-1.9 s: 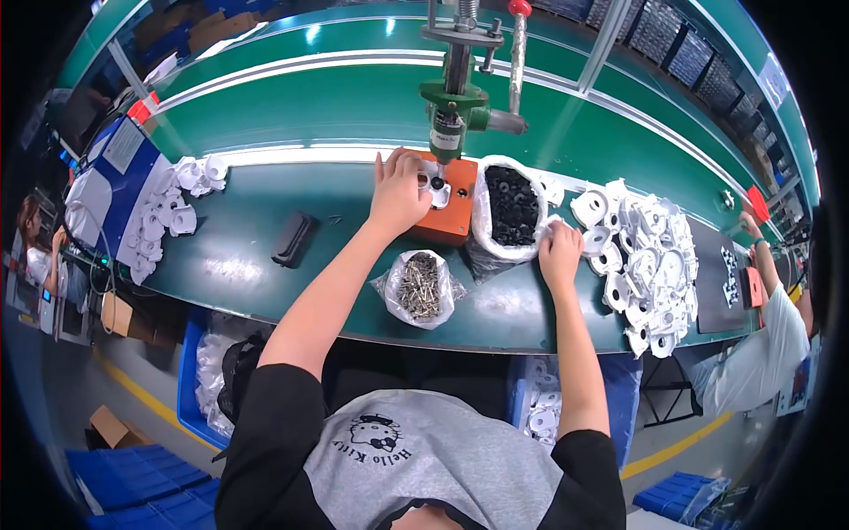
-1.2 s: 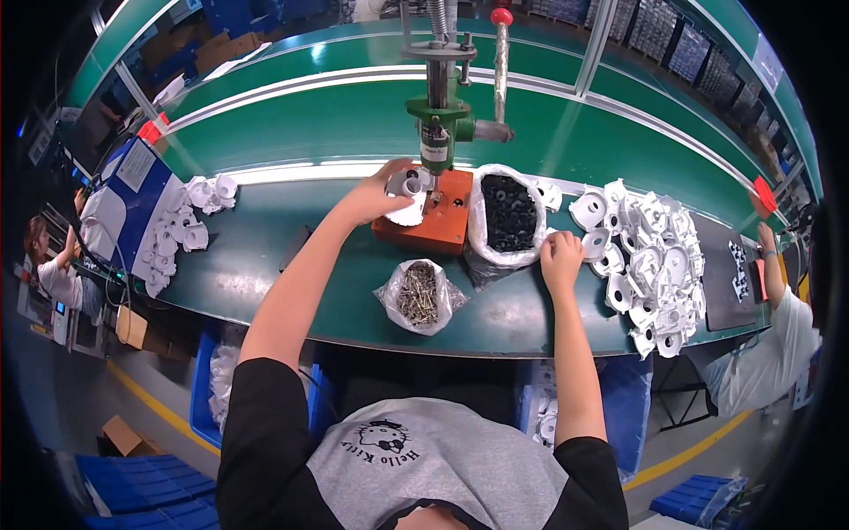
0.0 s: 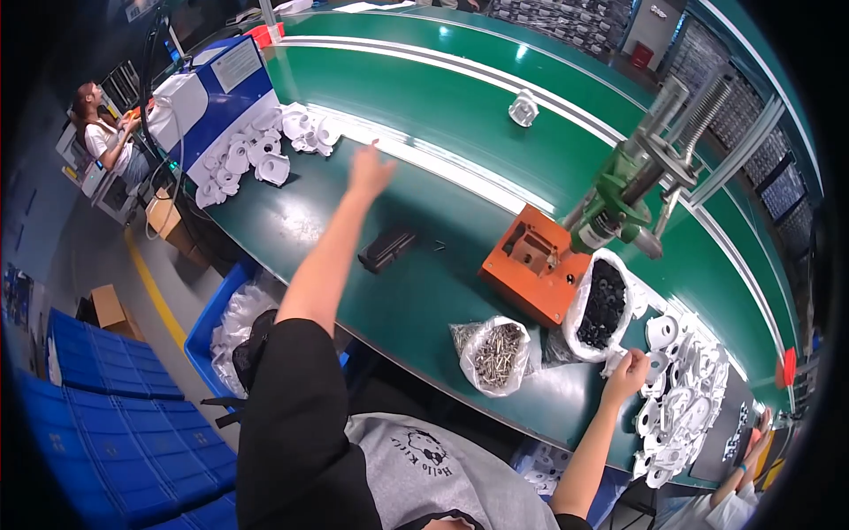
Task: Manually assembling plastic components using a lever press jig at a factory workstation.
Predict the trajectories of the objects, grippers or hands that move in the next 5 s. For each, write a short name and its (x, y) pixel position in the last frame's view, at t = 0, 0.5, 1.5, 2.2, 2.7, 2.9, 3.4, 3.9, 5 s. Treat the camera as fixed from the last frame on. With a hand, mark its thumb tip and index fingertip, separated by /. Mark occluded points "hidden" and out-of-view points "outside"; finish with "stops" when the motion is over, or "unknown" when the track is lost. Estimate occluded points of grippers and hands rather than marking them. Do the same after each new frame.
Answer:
white plastic housing: (272, 168) (273, 166) (480, 314) (499, 388) (529, 375) (516, 368) (547, 270) (562, 255) (558, 266)
round white plastic cover: (616, 362) (607, 383) (593, 406) (508, 392) (534, 372) (515, 367) hidden hidden hidden
left hand: (400, 163)/(386, 138) (292, 176)/(284, 169) (435, 296)/(441, 284) (503, 394)/(516, 380) (503, 381)/(507, 351) (506, 372)/(507, 346) (508, 264)/(514, 258) (519, 255)/(525, 251) (529, 265)/(531, 257)
right hand: (630, 357)/(633, 354) (609, 377)/(611, 380) (589, 411)/(618, 387) (485, 410)/(517, 365) (506, 392)/(546, 360) (494, 400)/(549, 349) (590, 328)/(602, 315) (583, 328)/(594, 317) (595, 328)/(600, 322)

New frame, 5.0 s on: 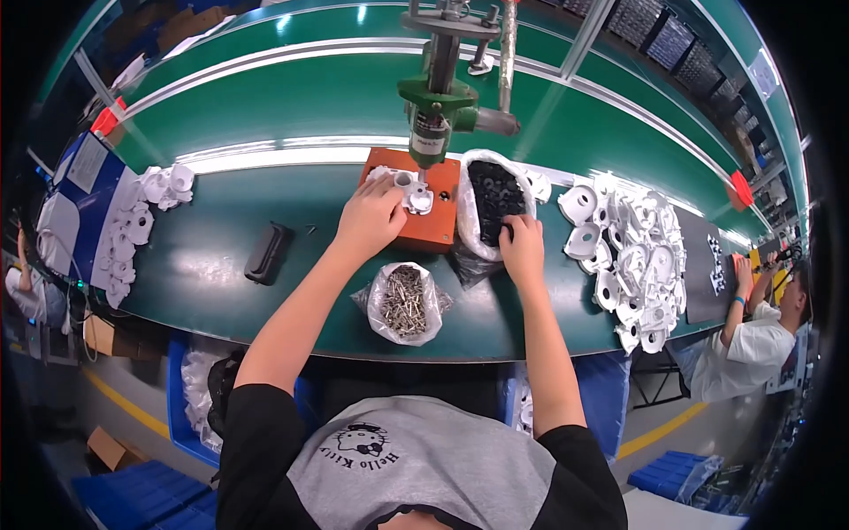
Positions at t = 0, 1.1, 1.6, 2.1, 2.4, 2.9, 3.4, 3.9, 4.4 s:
small metal pin: hidden hidden hidden hidden hidden hidden hidden (426, 286) (436, 183)
right hand: (505, 230)/(507, 223) (434, 185)/(434, 180) (430, 194)/(428, 184) (427, 194)/(428, 187) (434, 225)/(437, 213) (418, 319)/(421, 314) (417, 312)/(420, 308) (428, 294)/(430, 289) (443, 186)/(443, 182)

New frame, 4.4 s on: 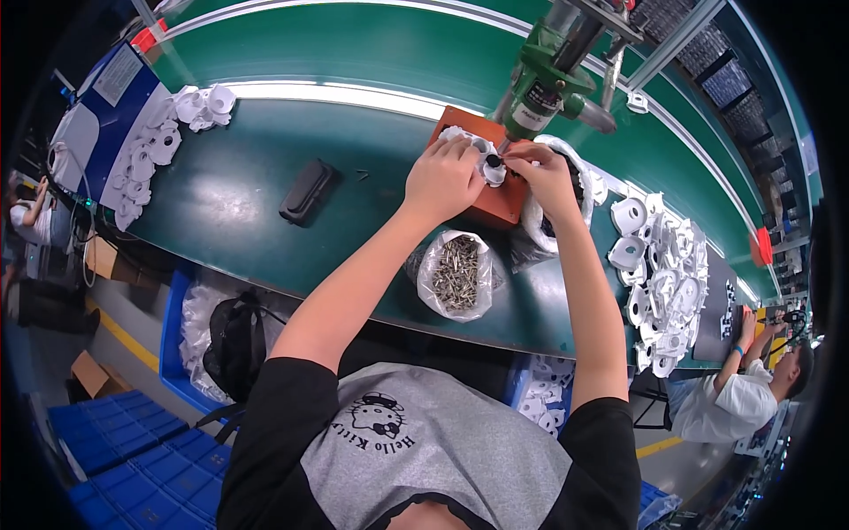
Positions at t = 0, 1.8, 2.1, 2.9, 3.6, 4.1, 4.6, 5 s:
white plastic housing: (483, 158) (488, 162) (478, 160) (471, 160) (472, 150) (372, 64) (386, 79) (386, 79)
metal press lever with red knob: (614, 66) (637, 60) (661, 141) (613, 58) stops
pair of small metal pins: (362, 174) (362, 174) (362, 174) (362, 174) hidden hidden hidden (358, 157)
left hand: (472, 166)/(469, 152) (474, 171)/(470, 159) (479, 169)/(475, 157) (471, 164)/(461, 134) (473, 155)/(464, 121) (409, 76)/(392, 54) (350, 177)/(353, 161) (353, 176)/(353, 173)
right hand: (510, 161)/(509, 157) outside (746, 204)/(749, 173) (643, 54)/(629, 39) (576, 277)/(582, 263) (569, 286)/(579, 271) stops

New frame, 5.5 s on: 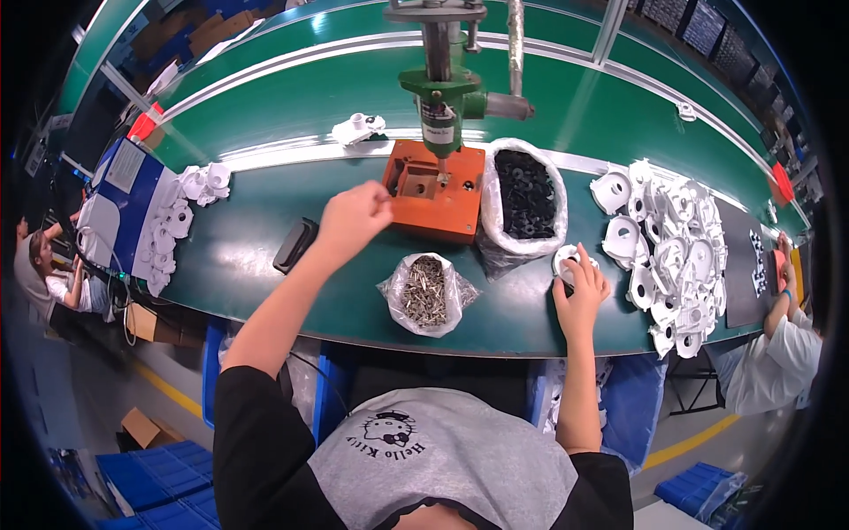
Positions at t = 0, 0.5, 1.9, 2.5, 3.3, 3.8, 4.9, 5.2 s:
pair of small metal pins: (390, 199) hidden (460, 263) (397, 258) (420, 262) hidden hidden hidden
left hand: (382, 208)/(377, 202) (462, 190)/(453, 189) (460, 271)/(459, 262) (422, 267)/(418, 261) (438, 273)/(428, 270) (427, 270)/(420, 259) (384, 245)/(378, 227) (391, 186)/(397, 201)
right hand: (559, 282)/(565, 266) (557, 283)/(563, 267) (474, 263)/(468, 271) (482, 183)/(482, 177) (445, 268)/(448, 258) (483, 184)/(487, 180) (536, 138)/(547, 120) (574, 284)/(594, 243)

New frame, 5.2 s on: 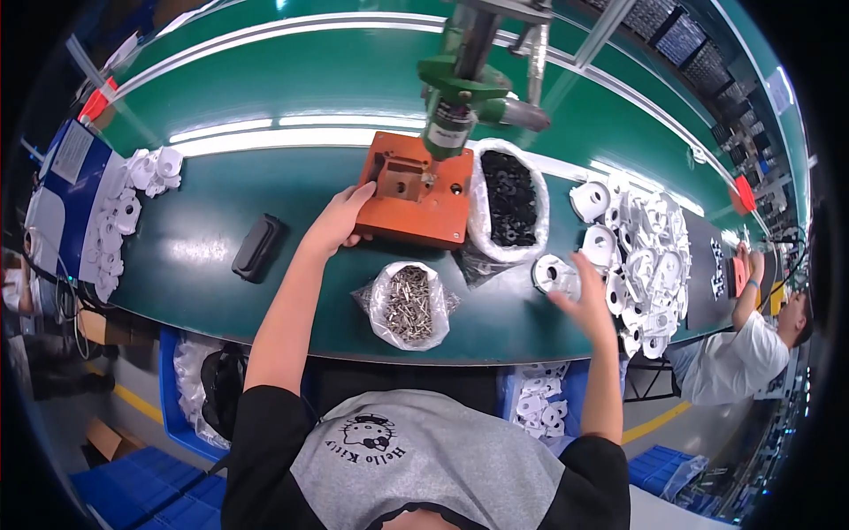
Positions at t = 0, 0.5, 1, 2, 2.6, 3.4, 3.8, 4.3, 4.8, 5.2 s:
round white plastic cover: (554, 276) (547, 279) (549, 284) (567, 282) (554, 283) (553, 283) (552, 284) (558, 284) (384, 402) (375, 418)
white plastic housing: hidden hidden hidden hidden hidden hidden (187, 250) (176, 261) (377, 369) (374, 386)
white plastic housing: hidden hidden hidden hidden (118, 225) (118, 225) (155, 212) (194, 252) stops
left hand: (369, 182)/(372, 197) (384, 188)/(389, 213) (352, 249)/(346, 237) (112, 262)/(97, 264) (116, 242)/(102, 244) (117, 227)/(103, 226) (169, 217)/(151, 219) (154, 260)/(161, 247) (358, 310)/(388, 308) (357, 326)/(400, 337)
right hand: (552, 290)/(574, 251) (539, 292)/(563, 265) (541, 295)/(566, 276) (577, 293)/(591, 278) (570, 290)/(590, 274) (572, 292)/(589, 275) (566, 293)/(588, 275) (562, 291)/(582, 273) (431, 382)/(414, 344) (406, 420)/(370, 384)

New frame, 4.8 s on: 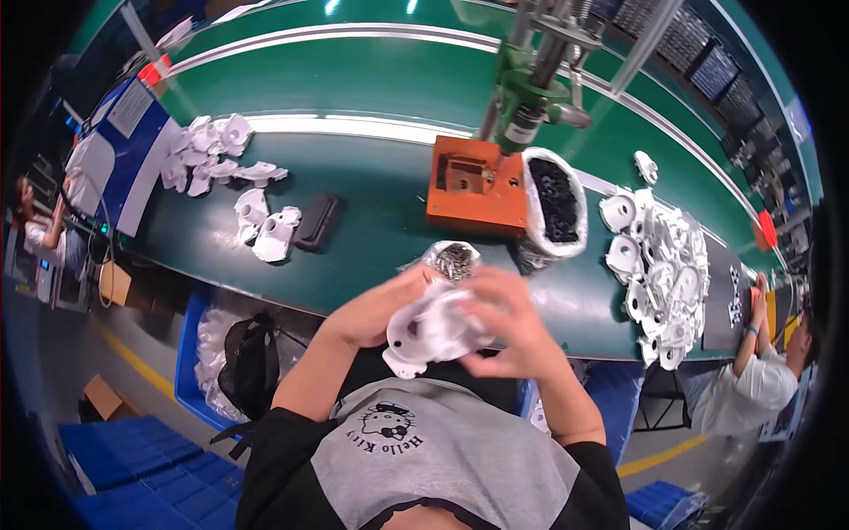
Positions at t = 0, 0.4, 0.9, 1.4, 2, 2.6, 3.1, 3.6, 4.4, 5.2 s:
round white plastic cover: (451, 322) (429, 353) (453, 334) (574, 305) (559, 306) (564, 307) (509, 332) (490, 339) (548, 265) (552, 210)
black rectangular case: (317, 221) (317, 221) (317, 221) (326, 220) (341, 224) (341, 224) (341, 224) (341, 224) (341, 224) (412, 195)
white plastic housing: (418, 338) (411, 356) (448, 337) (572, 310) (556, 309) (560, 310) (502, 337) (485, 342) (544, 271) (552, 218)
left hand: (417, 269)/(441, 276) (409, 291)/(445, 308) (405, 280)/(406, 264) (346, 227)/(347, 201) (419, 203)/(420, 199) (410, 202)/(411, 207) (457, 263)/(462, 265) (478, 289)/(484, 289) (351, 245)/(336, 206) (425, 233)/(413, 194)
right hand: (472, 348)/(467, 300) (443, 384)/(420, 336) (449, 366)/(457, 304) (555, 320)/(581, 285) (538, 324)/(572, 286) (557, 317)/(573, 280) (521, 276)/(497, 275) (487, 288)/(480, 275) (542, 223)/(542, 217) (535, 185)/(521, 174)

